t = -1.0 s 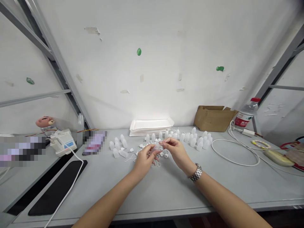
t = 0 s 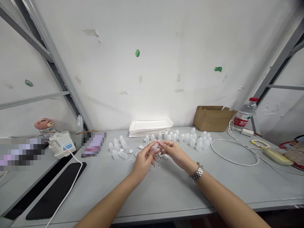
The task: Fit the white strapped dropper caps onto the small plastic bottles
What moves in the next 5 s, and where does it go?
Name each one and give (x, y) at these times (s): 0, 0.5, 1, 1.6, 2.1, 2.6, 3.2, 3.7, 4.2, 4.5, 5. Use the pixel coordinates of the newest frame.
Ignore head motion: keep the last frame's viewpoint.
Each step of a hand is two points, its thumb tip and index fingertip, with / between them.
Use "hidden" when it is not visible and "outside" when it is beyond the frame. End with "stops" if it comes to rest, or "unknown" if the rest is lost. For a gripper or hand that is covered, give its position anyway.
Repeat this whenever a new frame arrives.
small translucent plastic bottle: (154, 148) (143, 145) (145, 144) (144, 143) (151, 151) (151, 152) (152, 151) (153, 152) (152, 152) (153, 152) (155, 151)
white strapped dropper cap: hidden (166, 156) (164, 151) (162, 153) (164, 141) (159, 145) (160, 142) (161, 141) (160, 146) (158, 148) (159, 150)
left hand: (156, 149)/(157, 141) (147, 141)/(147, 139) (150, 142)/(146, 138) (146, 141)/(145, 138) (157, 149)/(157, 144) (157, 150)/(157, 144) (157, 150)/(157, 145) (155, 145)/(158, 147) (155, 144)/(157, 145) (155, 144)/(155, 146) (156, 147)/(156, 147)
right hand: (162, 141)/(156, 144) (168, 160)/(166, 156) (164, 151)/(165, 152) (162, 153)/(163, 153) (165, 140)/(165, 140) (159, 144)/(157, 144) (163, 142)/(161, 140) (162, 143)/(161, 140) (159, 147)/(157, 144) (160, 148)/(156, 147) (160, 150)/(158, 151)

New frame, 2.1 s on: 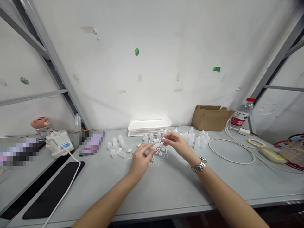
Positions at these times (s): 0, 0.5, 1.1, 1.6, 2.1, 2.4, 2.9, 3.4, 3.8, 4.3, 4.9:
white strapped dropper cap: (163, 140) (157, 144) (158, 141) (159, 140) (158, 145) (157, 147) (158, 149) (159, 147) (158, 146) stops
right hand: (164, 139)/(164, 139) (158, 143)/(155, 143) (161, 140)/(160, 139) (160, 141)/(159, 139) (158, 146)/(155, 143) (159, 146)/(155, 146) (158, 149)/(157, 150) (159, 147)/(158, 147) (158, 144)/(165, 150) (160, 145)/(158, 146) (158, 144)/(158, 143)

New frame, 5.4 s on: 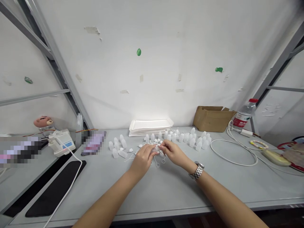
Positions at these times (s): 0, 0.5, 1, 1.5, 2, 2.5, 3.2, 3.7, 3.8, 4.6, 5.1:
small translucent plastic bottle: (155, 149) (155, 149) (156, 150) (155, 150) (148, 147) (149, 144) (152, 148) (151, 147) (151, 147) (151, 146) (155, 151)
white strapped dropper cap: (160, 148) (160, 147) (160, 148) (160, 147) (154, 142) (155, 142) (156, 143) (155, 142) (155, 142) (155, 142) (160, 146)
left hand: (155, 151)/(158, 147) (156, 150)/(158, 147) (154, 152)/(159, 146) (158, 151)/(157, 149) (152, 147)/(151, 141) (152, 147)/(150, 140) (154, 149)/(154, 142) (152, 148)/(154, 141) (152, 148)/(154, 141) (151, 148)/(153, 141) (157, 150)/(160, 148)
right hand: (159, 145)/(163, 151) (161, 146)/(160, 146) (159, 143)/(163, 152) (161, 145)/(160, 146) (168, 135)/(162, 135) (162, 146)/(158, 142) (166, 140)/(163, 140) (165, 140)/(162, 140) (165, 140)/(162, 140) (167, 138)/(167, 143) (167, 138)/(167, 142)

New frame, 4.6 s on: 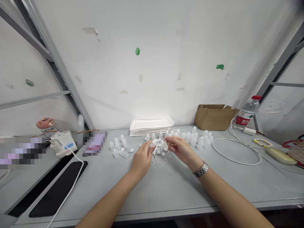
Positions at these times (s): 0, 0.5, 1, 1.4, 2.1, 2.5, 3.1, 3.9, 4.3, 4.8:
small translucent plastic bottle: (152, 146) (156, 151) (157, 151) (157, 151) (157, 151) (157, 151) (157, 150) (155, 149) (155, 150) (161, 144)
white strapped dropper cap: (155, 142) (160, 146) (161, 146) (160, 145) (161, 146) (160, 146) (160, 146) (158, 144) (157, 145) (167, 139)
left hand: (152, 148)/(153, 141) (158, 150)/(160, 148) (160, 149)/(162, 152) (159, 149)/(162, 152) (159, 150)/(163, 151) (159, 149)/(162, 153) (159, 148)/(160, 153) (157, 146)/(159, 151) (158, 147)/(159, 150) (161, 150)/(156, 143)
right hand: (167, 137)/(168, 142) (167, 138)/(167, 142) (166, 139)/(163, 141) (165, 141)/(162, 142) (165, 140)/(162, 142) (164, 140)/(161, 143) (163, 140)/(162, 145) (163, 142)/(160, 138) (164, 142)/(160, 138) (168, 136)/(167, 138)

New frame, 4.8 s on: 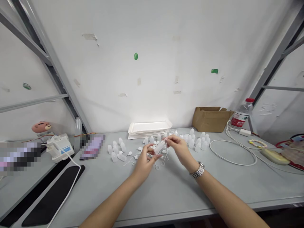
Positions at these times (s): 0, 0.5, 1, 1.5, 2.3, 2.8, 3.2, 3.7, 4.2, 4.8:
small translucent plastic bottle: (160, 147) (184, 142) stops
white strapped dropper cap: (165, 141) (183, 137) stops
small translucent plastic bottle: (191, 143) hidden hidden hidden (193, 135) (165, 147) (156, 154) (152, 151) (153, 150) (153, 147)
white strapped dropper cap: hidden hidden hidden hidden hidden hidden hidden (167, 149) (169, 149) (169, 137)
left hand: (159, 152)/(154, 145) (152, 147)/(147, 141) (152, 148)/(148, 142) (152, 148)/(149, 142) (152, 148)/(150, 143) (156, 150)/(158, 147) (160, 155)/(160, 151) (156, 151)/(154, 148) (156, 151)/(154, 148) (155, 150)/(152, 143)
right hand: (166, 138)/(165, 141) (183, 137)/(183, 140) (185, 139)/(184, 136) (193, 140)/(195, 140) (194, 135)/(195, 137) (168, 141)/(169, 142) (159, 149)/(159, 149) (169, 150)/(165, 148) (170, 150)/(168, 149) (168, 136)/(170, 140)

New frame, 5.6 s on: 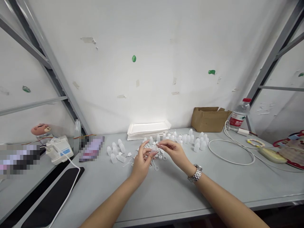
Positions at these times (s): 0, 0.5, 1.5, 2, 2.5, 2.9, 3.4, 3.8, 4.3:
left hand: (155, 151)/(149, 141) (155, 151)/(150, 142) (154, 151)/(151, 142) (154, 151)/(151, 143) (155, 152)/(152, 143) (155, 152)/(152, 143) (157, 150)/(155, 144) stops
right hand: (161, 145)/(158, 146) (161, 145)/(159, 145) (161, 144)/(156, 145) (160, 144)/(157, 147) (159, 146)/(157, 147) (158, 148)/(156, 148) (158, 149)/(156, 151) stops

